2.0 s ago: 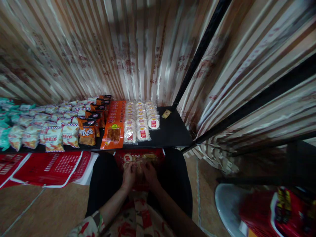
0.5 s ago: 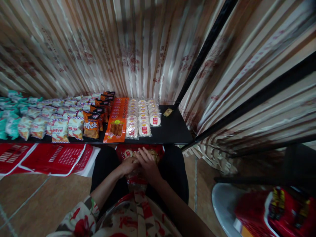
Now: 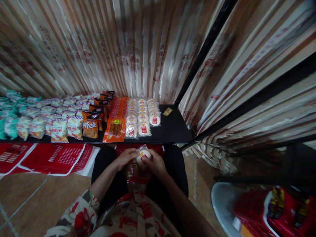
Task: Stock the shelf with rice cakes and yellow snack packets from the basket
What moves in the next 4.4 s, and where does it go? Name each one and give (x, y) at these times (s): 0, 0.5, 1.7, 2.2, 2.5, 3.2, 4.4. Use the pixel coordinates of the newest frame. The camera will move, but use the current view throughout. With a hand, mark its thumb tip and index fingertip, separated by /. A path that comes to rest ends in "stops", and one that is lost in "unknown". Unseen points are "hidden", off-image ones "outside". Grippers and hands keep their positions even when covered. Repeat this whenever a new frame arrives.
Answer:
round white rice cake packet with red label: (143, 156) (149, 151) (162, 128) (159, 125) (157, 124) stops
right hand: (144, 158)/(144, 151) (153, 148)/(151, 147) (166, 128)/(164, 129) (162, 125)/(162, 126) (161, 124)/(161, 124) (160, 127)/(163, 123) (159, 138)/(156, 135)

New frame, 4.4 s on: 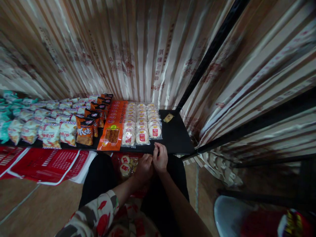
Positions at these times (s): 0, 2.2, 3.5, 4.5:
round white rice cake packet with red label: hidden (128, 170) (138, 166) (154, 150)
left hand: (152, 162)/(155, 162) (128, 178)/(130, 180) (132, 165)/(133, 164) (146, 154)/(147, 145)
right hand: (157, 149)/(154, 145) (135, 166)/(134, 165) (145, 162)/(144, 158) (159, 150)/(161, 144)

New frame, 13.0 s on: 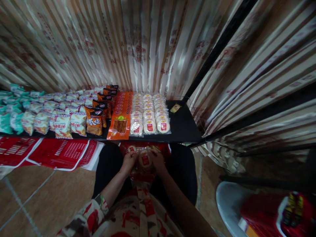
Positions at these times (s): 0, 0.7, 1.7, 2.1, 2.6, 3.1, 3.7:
round white rice cake packet with red label: (145, 159) (156, 149) (165, 136) (161, 135) (163, 132) (163, 130) (163, 128)
left hand: (140, 153)/(140, 155) (152, 148)/(153, 148) (161, 136)/(161, 137) (156, 135)/(157, 133) (159, 132)/(158, 130) (160, 134)/(160, 129) (161, 137)/(163, 133)
right hand: (148, 151)/(148, 152) (159, 147)/(162, 141) (166, 136)/(173, 130) (162, 136)/(169, 129) (165, 133)/(171, 127) stops

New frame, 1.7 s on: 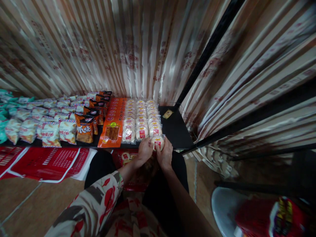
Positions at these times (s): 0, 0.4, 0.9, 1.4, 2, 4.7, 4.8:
round white rice cake packet with red label: (157, 142) (154, 141) (156, 138) (156, 136) stops
left hand: (152, 143)/(153, 144) (148, 141)/(149, 140) (151, 138)/(150, 137) (152, 140)/(152, 135) (152, 143)/(155, 139) (126, 171)/(127, 167) (126, 169)/(126, 166)

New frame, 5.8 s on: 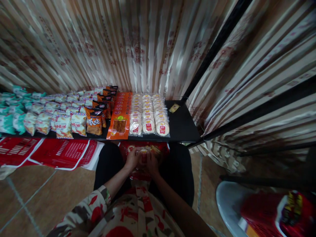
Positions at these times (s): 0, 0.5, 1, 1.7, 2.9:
round white rice cake packet with red label: (144, 156) (148, 149) (149, 135) (149, 131) (149, 127)
left hand: (140, 152)/(140, 151) (145, 151)/(145, 148) (146, 136)/(145, 135) (146, 133)/(145, 128) (147, 137)/(148, 131)
right hand: (149, 152)/(146, 154) (155, 146)/(151, 147) (153, 143)/(152, 135) (151, 143)/(149, 134) (149, 139)/(149, 131)

